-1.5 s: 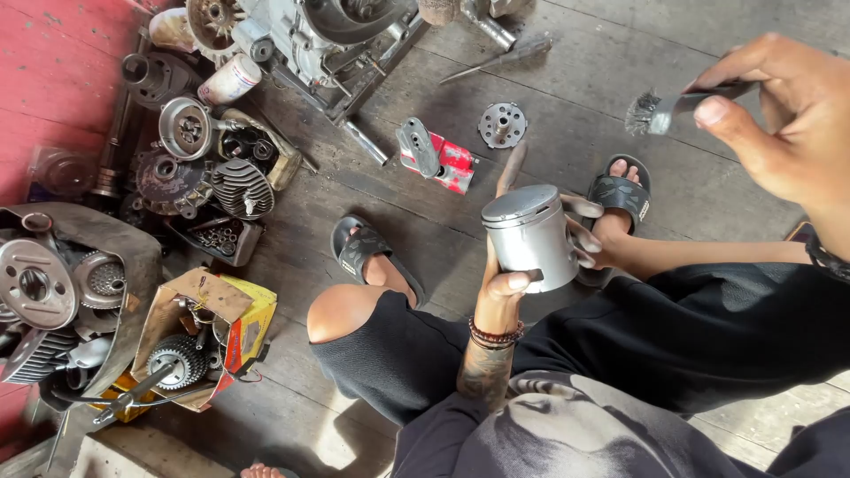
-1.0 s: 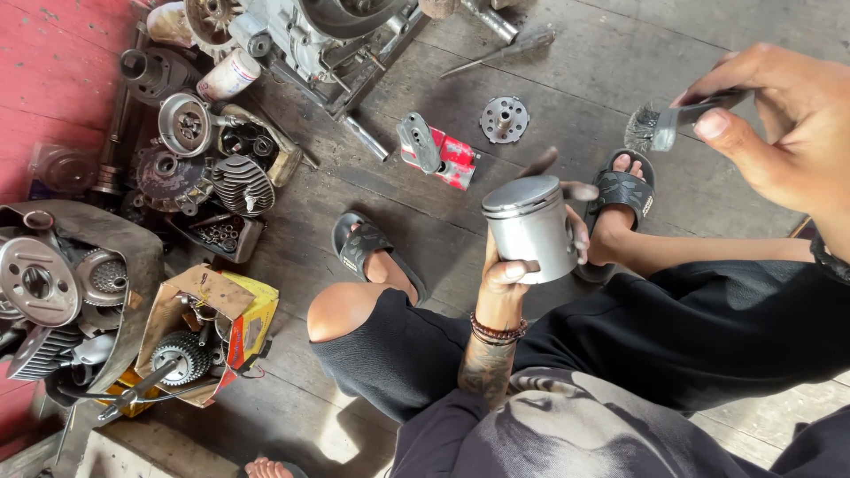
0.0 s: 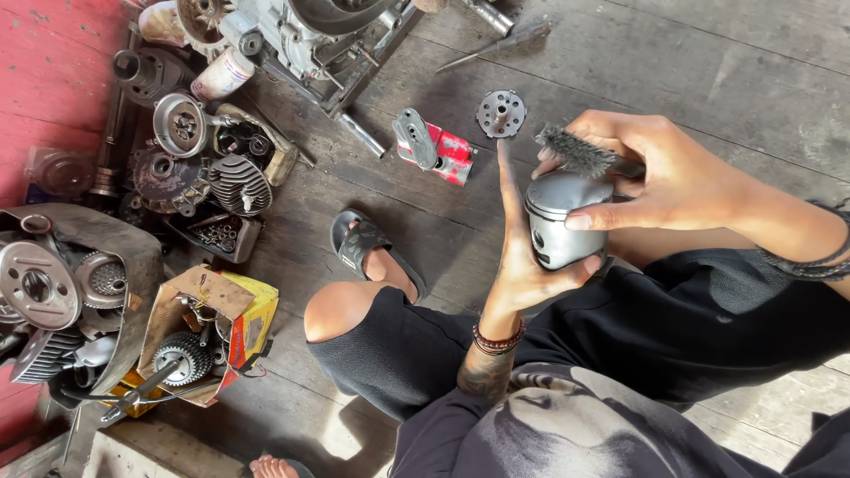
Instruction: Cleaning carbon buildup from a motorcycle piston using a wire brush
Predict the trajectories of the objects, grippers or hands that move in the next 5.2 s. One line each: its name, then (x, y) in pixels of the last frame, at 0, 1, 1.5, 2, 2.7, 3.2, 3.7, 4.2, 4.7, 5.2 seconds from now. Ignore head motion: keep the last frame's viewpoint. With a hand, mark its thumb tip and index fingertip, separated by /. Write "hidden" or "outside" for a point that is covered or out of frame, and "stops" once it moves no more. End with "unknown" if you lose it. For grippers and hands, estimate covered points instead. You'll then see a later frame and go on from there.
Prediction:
silver metal piston: (567, 219) (571, 254) (551, 231) (557, 222) (560, 221) (521, 216) (525, 218) (523, 216) (528, 200) (520, 207)
black-handled wire brush: (614, 162) (607, 201) (546, 185) (626, 149) (605, 176) (575, 150) (608, 178) (625, 153) (627, 171) (621, 168)
left hand: (595, 264)/(499, 148) (532, 215)/(585, 202) (495, 221)/(516, 190) (508, 202)/(538, 159) (527, 232)/(508, 148) (500, 222)/(514, 141) (509, 231)/(506, 141) (497, 236)/(503, 147) (507, 218)/(477, 148) (464, 225)/(475, 146)
right hand: (579, 225)/(551, 169) (620, 254)/(581, 208) (562, 225)/(536, 170) (614, 202)/(583, 123) (588, 237)/(556, 158) (596, 162)/(578, 142) (590, 215)/(609, 192) (603, 179)/(626, 169) (587, 202)/(618, 182) (571, 209)/(609, 191)

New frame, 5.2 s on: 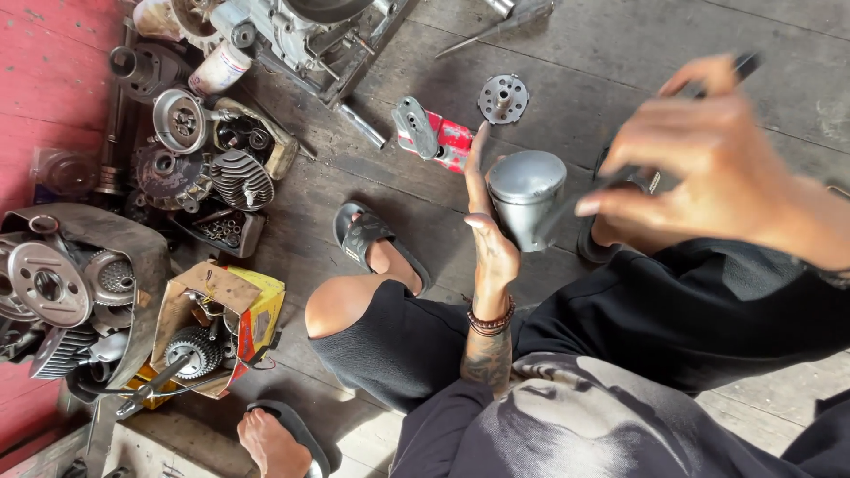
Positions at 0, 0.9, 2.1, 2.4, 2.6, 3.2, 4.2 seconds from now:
silver metal piston: (527, 199) (521, 199) (509, 185) (498, 187) (506, 191) (513, 202) (530, 208)
black-handled wire brush: (635, 157) (634, 160) (672, 122) (609, 198) (617, 205) (629, 251) (623, 249)
left hand: (468, 219)/(480, 134) (472, 192)/(489, 130) (464, 178)/(501, 147) (473, 198)/(475, 138) (496, 203)/(484, 145) (475, 192)/(502, 152) (480, 192)/(516, 162)
right hand: (581, 200)/(621, 181) (581, 207)/(619, 183) (647, 135)/(669, 91) (647, 206)/(623, 179) (645, 225)/(600, 183) (665, 302)/(634, 273) (624, 276)/(628, 245)

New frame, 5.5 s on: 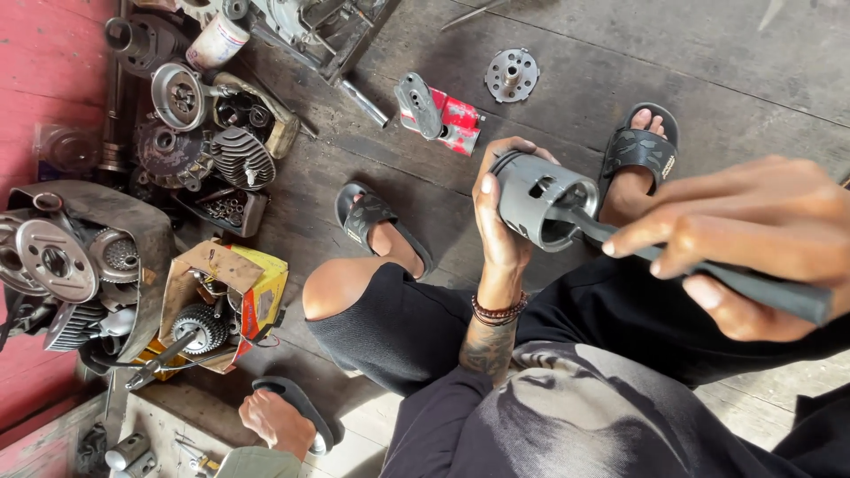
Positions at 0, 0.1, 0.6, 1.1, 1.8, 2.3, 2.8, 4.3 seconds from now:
silver metal piston: (545, 199) (548, 201) (546, 195) (542, 197) (551, 187) (574, 210) (555, 197) (565, 213)
black-handled wire brush: (664, 255) (662, 260) (654, 249) (689, 245) (691, 195) (729, 166) (629, 178) (642, 186)
left hand: (490, 181)/(532, 149) (496, 181)/(535, 149) (490, 177)/(529, 145) (490, 187)/(521, 147) (498, 192)/(532, 138) (555, 263)/(546, 163) (584, 222)/(567, 148) (596, 213)/(569, 167)
right hand: (688, 273)/(691, 280) (684, 274)/(678, 276) (670, 265)/(659, 252) (725, 263)/(708, 255) (668, 218)/(671, 185) (707, 188)/(713, 144) (631, 192)/(615, 186) (642, 193)/(622, 190)

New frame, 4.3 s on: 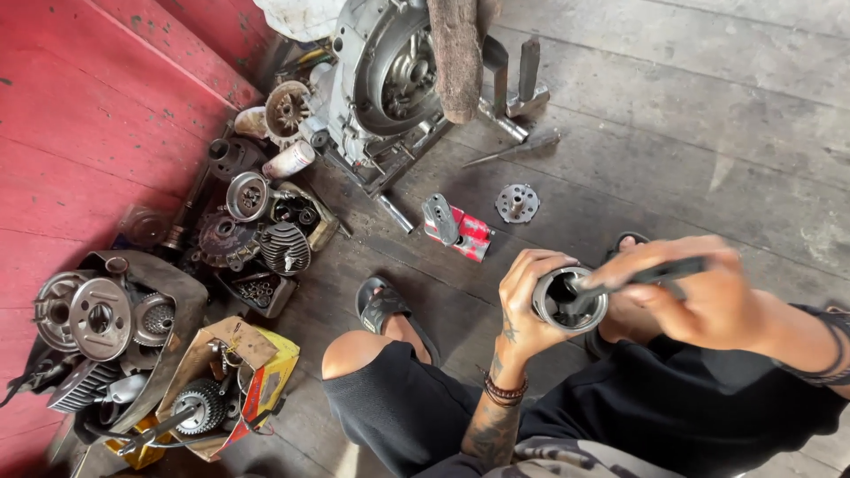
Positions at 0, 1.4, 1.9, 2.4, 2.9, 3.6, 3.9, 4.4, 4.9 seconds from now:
silver metal piston: (570, 300) (566, 302) (586, 321) (582, 327) (562, 310) (555, 308) (566, 313) stops
black-handled wire brush: (628, 280) (629, 308) (680, 332) (661, 365) (649, 331) (652, 309) (655, 314) (661, 299) (662, 291)
left hand: (596, 304)/(572, 263) (589, 300)/(564, 263) (610, 326)/(594, 280) (621, 332)/(604, 285) (591, 316)/(564, 270) (584, 303)/(554, 268) (596, 310)/(568, 273) stops
right hand: (629, 286)/(613, 282) (621, 328)/(615, 313) (692, 348)/(681, 356) (654, 381)/(639, 366) (653, 345)/(626, 323) (636, 308)/(634, 308) (638, 305)/(633, 311) (677, 283)/(665, 297) (648, 285)/(637, 289)

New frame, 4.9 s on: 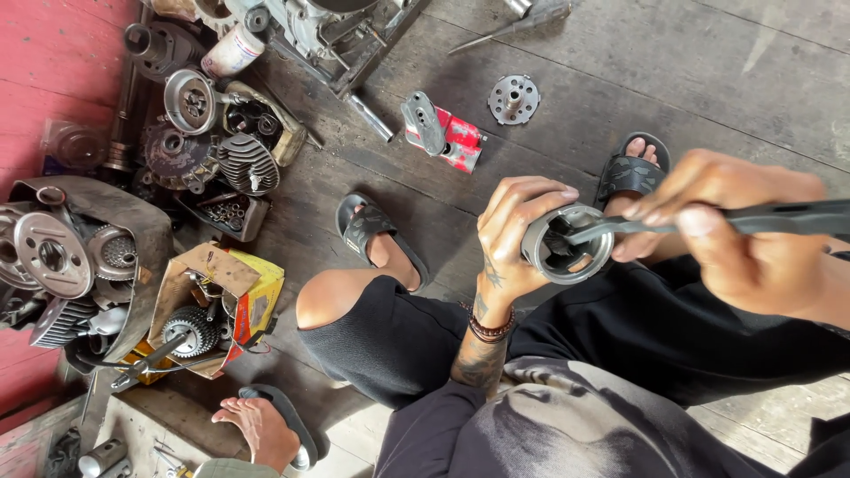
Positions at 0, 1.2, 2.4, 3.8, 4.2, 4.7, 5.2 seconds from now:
silver metal piston: (567, 243) (575, 242) (570, 237) (549, 226) (550, 225) (558, 228) (556, 222)
black-handled wire brush: (691, 222) (698, 232) (697, 229) (622, 228) (662, 260) (632, 264) (678, 282)
left hand: (599, 240)/(570, 196) (607, 237)/(581, 194) (595, 228)/(575, 191) (578, 255)/(573, 191) (580, 262)/(571, 190) (587, 261)/(583, 197) (589, 256)/(572, 188)
right hand: (675, 216)/(657, 218) (663, 217)/(660, 221) (673, 247)/(660, 222) (605, 253)/(594, 232) (643, 280)/(635, 266) (624, 268)/(602, 251) (657, 281)/(654, 284)

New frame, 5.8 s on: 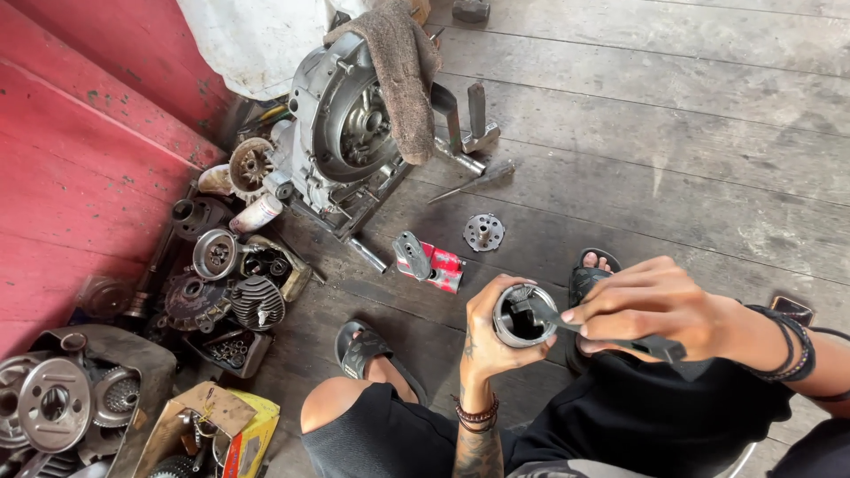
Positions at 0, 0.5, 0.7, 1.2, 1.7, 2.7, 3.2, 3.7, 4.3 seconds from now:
silver metal piston: (525, 315) (534, 327) (519, 320) (530, 324) (522, 320) (531, 323) (538, 357) (542, 399) (525, 350)
black-handled wire brush: (600, 331) (566, 345) (599, 340) (568, 341) (600, 341) (577, 336) (586, 349) (596, 391) (555, 338)
left hand: (551, 340)/(533, 288) (573, 357)/(546, 300) (547, 348)/(528, 293) (558, 347)/(540, 295) (551, 349)/(531, 294) (555, 355)/(542, 298) (545, 402)/(558, 340) (530, 443)/(556, 379) (530, 393)/(546, 330)
right hand: (582, 343)/(594, 330) (561, 356)/(565, 345) (587, 354)/(597, 341) (558, 344)/(556, 347) (587, 357)/(594, 343) (570, 354)/(569, 338) (581, 377)/(579, 356) (603, 425)/(592, 418) (554, 371)/(548, 339)

